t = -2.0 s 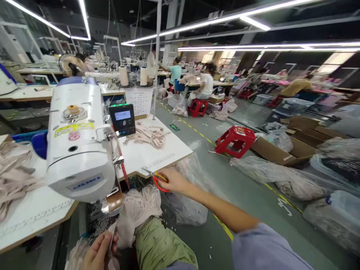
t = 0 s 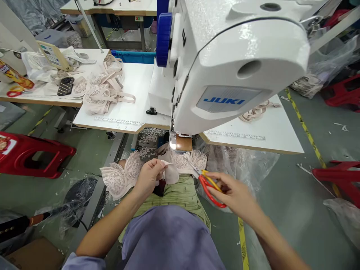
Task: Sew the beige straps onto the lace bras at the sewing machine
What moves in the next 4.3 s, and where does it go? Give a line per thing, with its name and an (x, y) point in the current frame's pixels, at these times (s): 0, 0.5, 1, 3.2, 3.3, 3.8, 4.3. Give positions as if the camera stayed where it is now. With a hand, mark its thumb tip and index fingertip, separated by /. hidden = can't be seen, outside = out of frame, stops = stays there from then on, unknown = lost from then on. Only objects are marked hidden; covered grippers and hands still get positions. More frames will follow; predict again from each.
red and yellow scissors: (207, 183) (232, 129) stops
beige lace bra: (181, 165) (177, 164) (189, 161) (205, 128) (210, 127) (212, 131) (241, 131)
left hand: (166, 162)/(165, 169) (182, 177)/(178, 184) (166, 182)/(183, 165) (174, 158)/(176, 140) (173, 157)/(174, 139) (173, 158)/(173, 140) (177, 156)/(177, 138)
right hand: (208, 183)/(204, 174) (185, 179)/(177, 173) (196, 163)/(192, 168) (189, 121)/(186, 124) unknown

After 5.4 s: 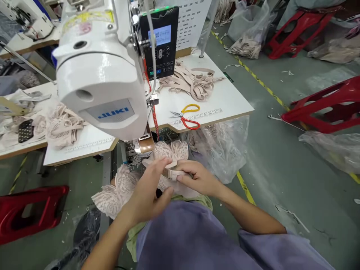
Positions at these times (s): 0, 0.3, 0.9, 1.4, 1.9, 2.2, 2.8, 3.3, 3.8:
beige lace bra: (169, 161) (155, 167) (156, 166) (186, 149) (191, 149) (168, 153) stops
beige lace bra: (115, 193) (115, 193) (115, 193) (115, 193) (115, 193) (125, 188) (159, 213) (184, 175) (177, 174)
left hand: (168, 187)/(169, 164) (161, 186)/(165, 193) unknown
right hand: (176, 175)/(180, 182) (175, 182)/(174, 184) (175, 193)/(166, 193) (221, 141)/(224, 137) (177, 173)/(176, 169) (169, 181)/(167, 182) (162, 212)/(170, 208) (187, 91)/(191, 89) (194, 82)/(195, 77)

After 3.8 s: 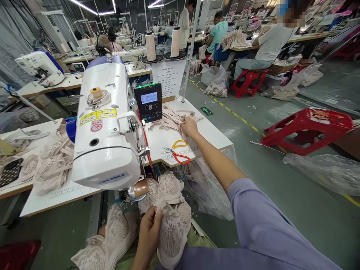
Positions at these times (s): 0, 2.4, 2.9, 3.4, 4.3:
beige lace bra: (172, 231) (150, 224) (150, 225) (150, 223) (145, 212)
left hand: (162, 208)/(161, 221) (141, 195)/(147, 188) (141, 193)/(146, 187) (141, 195)/(147, 190) (136, 199)/(142, 193)

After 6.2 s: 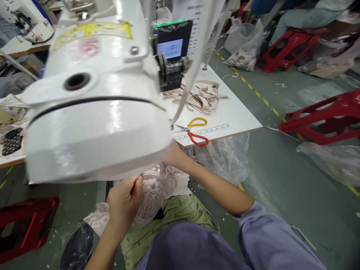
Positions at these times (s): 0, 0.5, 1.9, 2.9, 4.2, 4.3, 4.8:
beige lace bra: (149, 195) (149, 192) (152, 212) (157, 213) stops
left hand: (141, 177)/(144, 172) (135, 175)/(135, 173) (141, 221)/(139, 212) outside/(80, 251) unknown

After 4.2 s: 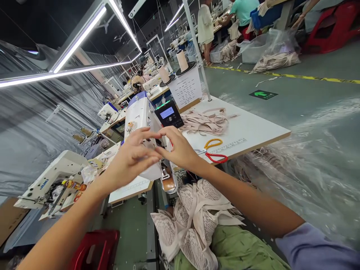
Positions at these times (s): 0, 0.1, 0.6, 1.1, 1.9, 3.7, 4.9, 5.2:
left hand: (152, 151)/(155, 155) (144, 152)/(148, 157) (141, 142)/(146, 141) (149, 146)/(150, 150) (133, 167)/(139, 178) (165, 192)/(166, 192) (161, 181)/(161, 188) (161, 179)/(160, 188)
right hand: (157, 147)/(156, 139) (156, 150)/(154, 140) (152, 145)/(152, 149) (158, 148)/(157, 148) (153, 161)/(170, 164) unknown

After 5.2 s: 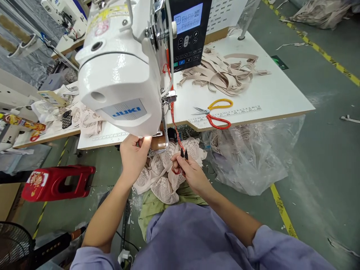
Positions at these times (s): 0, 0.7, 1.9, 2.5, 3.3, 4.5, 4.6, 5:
beige strap: (172, 165) (172, 165) (172, 165) (172, 165) (172, 165) (172, 165) (172, 165) (162, 171)
black thread snips on a red cord: (184, 155) (162, 134) (171, 156) (217, 148) hidden hidden hidden hidden
left hand: (148, 137)/(145, 147) (149, 136)/(147, 145) (161, 148)/(161, 154) (155, 138)/(156, 144) (154, 136)/(155, 146) (153, 168)/(153, 161) (157, 175)/(155, 169) (160, 176)/(157, 185)
right hand: (177, 156)/(172, 161) (159, 136)/(157, 132) (173, 150)/(169, 162) (212, 149)/(216, 144) (210, 155)/(210, 150) (170, 124)/(169, 127) (175, 118)/(174, 120) (181, 47)/(190, 34)

